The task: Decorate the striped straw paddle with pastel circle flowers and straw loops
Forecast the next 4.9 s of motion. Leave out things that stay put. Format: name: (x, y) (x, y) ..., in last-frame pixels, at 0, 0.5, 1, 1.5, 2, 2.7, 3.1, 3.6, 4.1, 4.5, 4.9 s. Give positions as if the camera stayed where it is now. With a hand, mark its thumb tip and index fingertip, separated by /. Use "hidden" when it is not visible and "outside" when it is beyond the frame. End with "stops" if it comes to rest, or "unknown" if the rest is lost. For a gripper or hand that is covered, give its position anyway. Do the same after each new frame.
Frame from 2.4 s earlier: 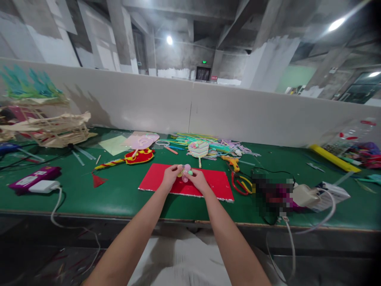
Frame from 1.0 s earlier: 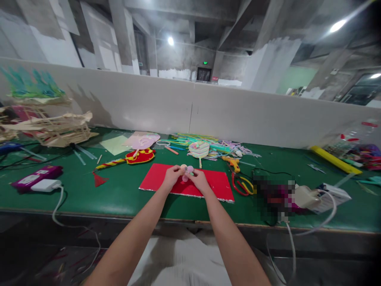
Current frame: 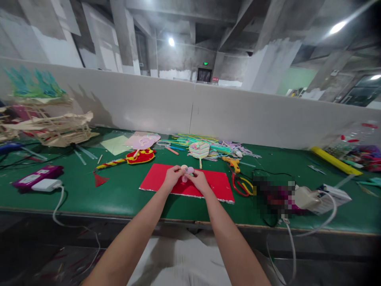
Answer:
left hand: (186, 169)/(184, 172) (186, 169)/(185, 172) (185, 168)/(185, 168) (185, 168)/(185, 167) (184, 167)/(185, 167) (185, 168)/(185, 167) (185, 168)/(185, 168) (186, 169)/(186, 169) (185, 167)/(185, 170) (179, 165)/(182, 168) (176, 164)/(180, 167)
right hand: (186, 175)/(185, 174) (185, 176)/(185, 175) (185, 176)/(183, 174) (184, 177)/(183, 175) (184, 176)/(183, 174) (187, 172)/(187, 173) (187, 172)/(187, 172) (192, 169)/(190, 169) (193, 168)/(191, 169) (198, 164)/(200, 165) (200, 164)/(200, 164)

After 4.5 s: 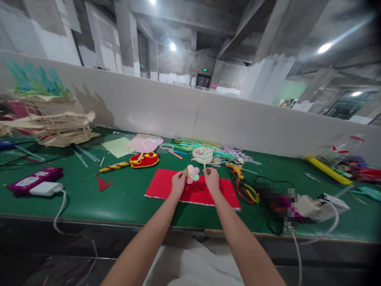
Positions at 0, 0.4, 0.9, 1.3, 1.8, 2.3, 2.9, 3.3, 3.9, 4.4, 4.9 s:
pastel circle flower: (192, 174) (191, 174) (190, 174) (187, 172) (196, 177) (198, 178) (197, 179) (197, 180) (202, 178) stops
striped straw paddle: (203, 155) (203, 156) (207, 151) (205, 171) (202, 175) stops
left hand: (187, 171)/(189, 174) (184, 170)/(187, 173) (184, 170)/(186, 172) (181, 168)/(183, 170) (191, 171)/(191, 171) (194, 173)/(192, 173) stops
right hand: (204, 171)/(205, 171) (205, 170)/(205, 170) (210, 168)/(211, 171) (209, 188)/(211, 191) (200, 173)/(199, 175) (203, 175)/(201, 178) (198, 179)/(197, 177) (199, 179)/(196, 178) (204, 175)/(201, 174) (200, 176)/(200, 177) (200, 176)/(198, 179)

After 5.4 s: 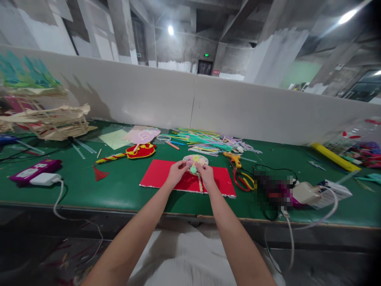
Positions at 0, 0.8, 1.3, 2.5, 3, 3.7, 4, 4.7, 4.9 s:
right hand: (196, 163)/(195, 167) (197, 163)/(195, 166) (196, 164)/(195, 168) (198, 163)/(196, 166) (188, 169)/(188, 168) (190, 168)/(190, 169) (191, 167)/(192, 170) (194, 165)/(194, 162) (197, 163)/(197, 160)

